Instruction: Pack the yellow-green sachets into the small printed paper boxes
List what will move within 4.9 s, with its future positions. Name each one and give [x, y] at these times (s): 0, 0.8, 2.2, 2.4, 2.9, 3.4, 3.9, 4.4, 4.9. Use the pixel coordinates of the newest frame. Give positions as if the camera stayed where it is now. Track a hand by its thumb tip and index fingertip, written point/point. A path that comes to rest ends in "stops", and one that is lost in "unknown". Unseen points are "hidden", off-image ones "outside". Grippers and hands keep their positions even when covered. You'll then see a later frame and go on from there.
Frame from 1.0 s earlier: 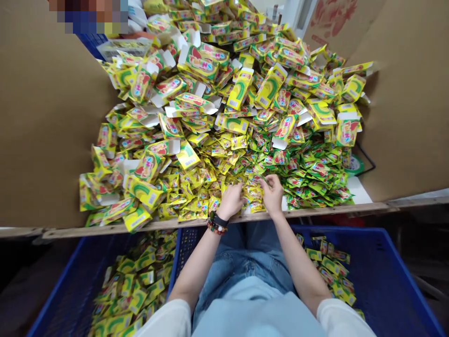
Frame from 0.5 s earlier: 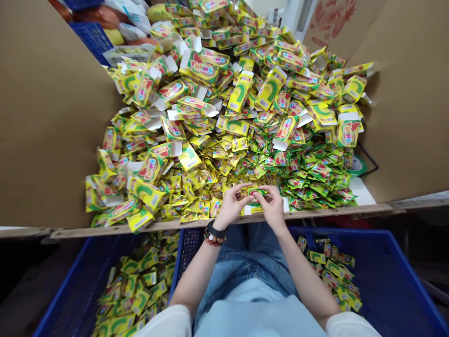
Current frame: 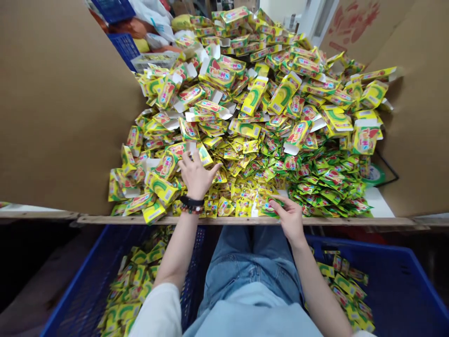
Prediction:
small yellow printed paper box: [202, 154] [250, 206] [260, 212] [262, 212] [260, 211] hidden hidden hidden hidden
bunch of yellow-green sachets: hidden hidden hidden hidden hidden hidden [301, 194] [273, 195] [287, 200]
left hand: [213, 162]/[198, 152] [256, 218]/[247, 198] [267, 219]/[256, 204] [267, 219]/[259, 204] [263, 214]/[259, 198] [250, 206]/[252, 203] [266, 192]/[269, 192] [279, 202]/[277, 184] [223, 149]/[217, 140]
right hand: [270, 202]/[270, 197] [271, 196]/[270, 194] [267, 210]/[265, 194] [260, 211]/[255, 199] [255, 212]/[250, 201] [319, 215]/[314, 206] [304, 192]/[303, 195] [279, 193]/[276, 190] [285, 200]/[285, 201]

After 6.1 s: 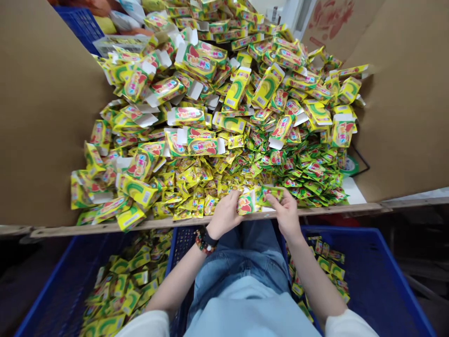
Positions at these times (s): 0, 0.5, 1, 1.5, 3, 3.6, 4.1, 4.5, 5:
bunch of yellow-green sachets: hidden hidden hidden hidden hidden [260, 166] [242, 197] [237, 197] [260, 198]
left hand: [243, 212]/[244, 194] [251, 212]/[245, 194] [253, 210]/[246, 193] [259, 215]/[251, 201] [250, 212]/[243, 194] [203, 180]/[206, 177] [239, 196]/[242, 187] [245, 209]/[239, 180] [206, 157]/[209, 136]
right hand: [268, 195]/[270, 191] [263, 196]/[260, 194] [255, 202]/[246, 197] [249, 206]/[244, 195] [243, 212]/[233, 202] [260, 173]/[251, 171] [245, 193]/[236, 197] [241, 199]/[236, 198] [259, 197]/[258, 192]

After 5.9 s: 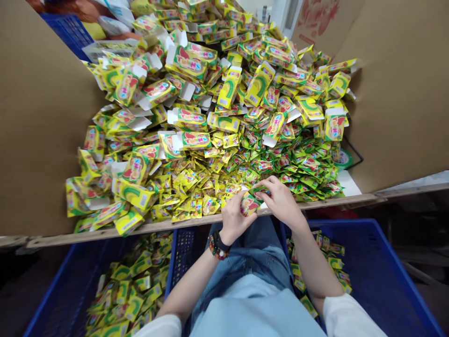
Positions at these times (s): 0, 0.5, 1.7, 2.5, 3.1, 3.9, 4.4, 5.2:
small yellow printed paper box: [194, 140] [194, 140] [194, 140] [194, 140] [194, 140] [228, 174] [248, 194] [244, 202]
bunch of yellow-green sachets: hidden hidden hidden hidden [243, 190] [264, 194] [262, 188] hidden
left hand: [253, 210]/[248, 191] [254, 209]/[244, 193] [250, 210]/[245, 193] [190, 183]/[191, 177] [243, 195]/[238, 181] unknown
right hand: [257, 190]/[252, 187] [251, 194]/[246, 196] [241, 210]/[235, 195] [269, 188]/[262, 184] [243, 190]/[242, 187] [269, 194]/[267, 186] [263, 189]/[259, 186] [249, 200]/[241, 194]

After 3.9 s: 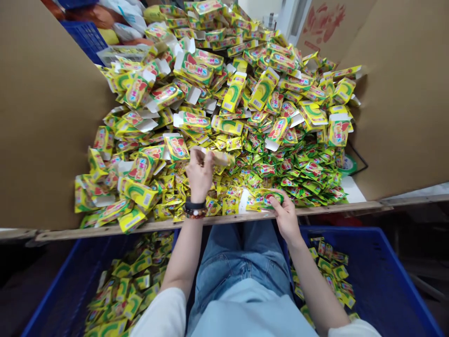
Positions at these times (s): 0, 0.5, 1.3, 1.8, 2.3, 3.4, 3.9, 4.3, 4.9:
small yellow printed paper box: [230, 176] [251, 198] [247, 207] [245, 206] [244, 204] hidden hidden hidden hidden
small yellow printed paper box: [177, 147] [177, 147] [177, 147] [177, 147] [177, 147] [177, 147] [178, 146] [214, 163] [245, 207]
bunch of yellow-green sachets: hidden hidden hidden hidden hidden [234, 194] [248, 199] [259, 190] [252, 193]
right hand: [270, 198]/[268, 190] [265, 193]/[260, 190] [250, 204]/[242, 198] [246, 207]/[241, 195] [245, 210]/[237, 200] [239, 202]/[230, 188] [251, 199]/[248, 193] [263, 189]/[260, 183] [256, 198]/[246, 194]

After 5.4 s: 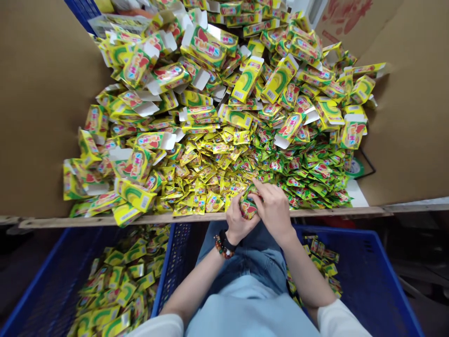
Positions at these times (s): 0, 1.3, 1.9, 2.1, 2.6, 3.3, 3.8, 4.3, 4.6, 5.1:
bunch of yellow-green sachets: hidden hidden hidden hidden hidden hidden hidden [253, 191] [250, 197] [263, 191]
left hand: [257, 210]/[245, 193] [258, 210]/[245, 192] [257, 210]/[241, 191] [256, 214]/[246, 199] [251, 208]/[243, 193] [253, 204]/[255, 204] [230, 190]/[231, 185] [239, 186]/[242, 186] [242, 193]/[246, 188] [197, 172]/[182, 159]
right hand: [254, 191]/[251, 183] [253, 196]/[247, 193] [258, 198]/[267, 176] [248, 202]/[240, 190] [244, 205]/[239, 192] [301, 218]/[302, 221] [264, 183]/[261, 179] [259, 191]/[258, 189] [252, 193]/[252, 193] [266, 189]/[267, 183]

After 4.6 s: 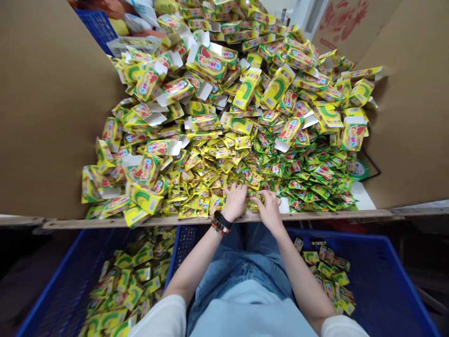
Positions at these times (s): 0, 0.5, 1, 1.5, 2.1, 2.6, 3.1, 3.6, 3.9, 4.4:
small yellow printed paper box: [147, 169] [147, 169] [145, 168] [242, 197] [257, 206] [250, 207] [255, 206] [258, 207] [253, 209] [253, 207]
bunch of yellow-green sachets: [253, 199] [265, 194] [267, 194] [267, 199] hidden hidden hidden hidden hidden hidden
left hand: [244, 196]/[248, 191] [201, 175]/[188, 164] [181, 162]/[152, 151] [243, 197]/[238, 189] [257, 209]/[254, 200] [252, 205]/[251, 197] [260, 212]/[251, 193] [263, 216]/[254, 199] [259, 214]/[254, 200] [256, 211]/[251, 196]
right hand: [254, 196]/[255, 196] [268, 192]/[268, 186] [272, 194]/[271, 188] [268, 202]/[262, 197] [268, 204]/[257, 199] [255, 206]/[248, 202] [260, 202]/[257, 193] [253, 205]/[249, 194] [249, 213]/[245, 199] [252, 207]/[248, 194]

